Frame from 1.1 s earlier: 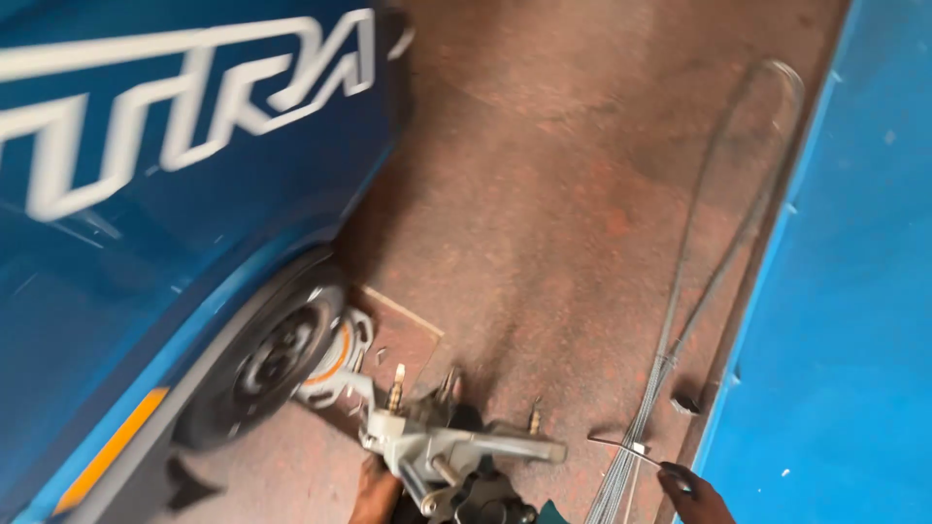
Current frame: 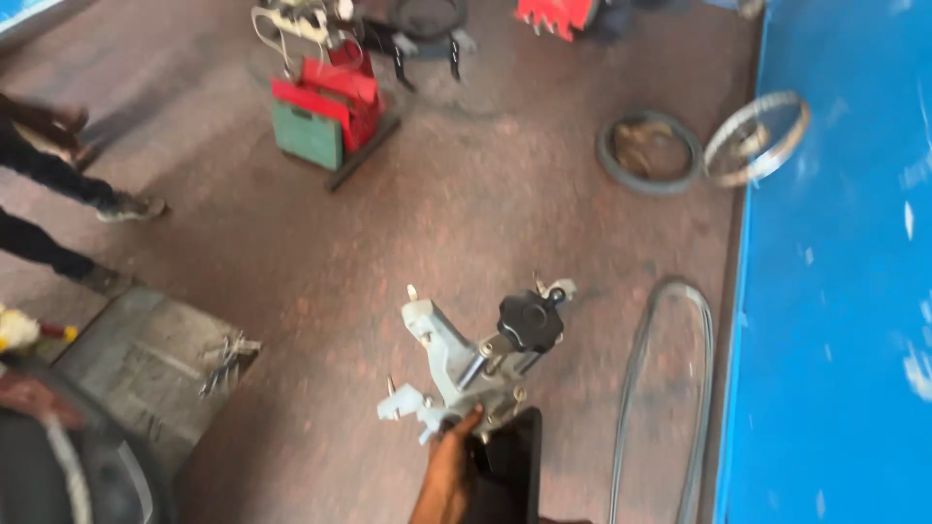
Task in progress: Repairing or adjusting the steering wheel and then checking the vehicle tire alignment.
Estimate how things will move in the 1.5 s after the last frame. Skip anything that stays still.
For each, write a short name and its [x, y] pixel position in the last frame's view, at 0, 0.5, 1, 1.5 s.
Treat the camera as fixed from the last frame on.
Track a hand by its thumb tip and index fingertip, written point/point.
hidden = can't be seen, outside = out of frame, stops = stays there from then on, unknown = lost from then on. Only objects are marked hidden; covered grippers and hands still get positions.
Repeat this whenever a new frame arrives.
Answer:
silver wheel alignment clamp with black target plate: [484, 386] [467, 318] [437, 325] [390, 347]
left hand: [477, 410]/[469, 407] [471, 333]/[472, 339] [431, 335]/[432, 343] [394, 355]/[395, 358]

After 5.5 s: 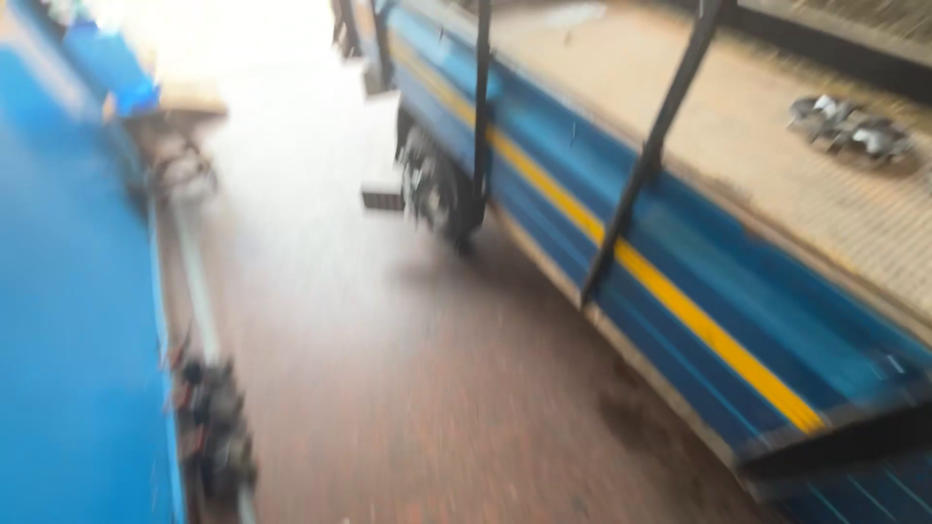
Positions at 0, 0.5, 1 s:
right hand: [606, 475]/[604, 486] [515, 443]/[526, 447] [506, 442]/[520, 441]

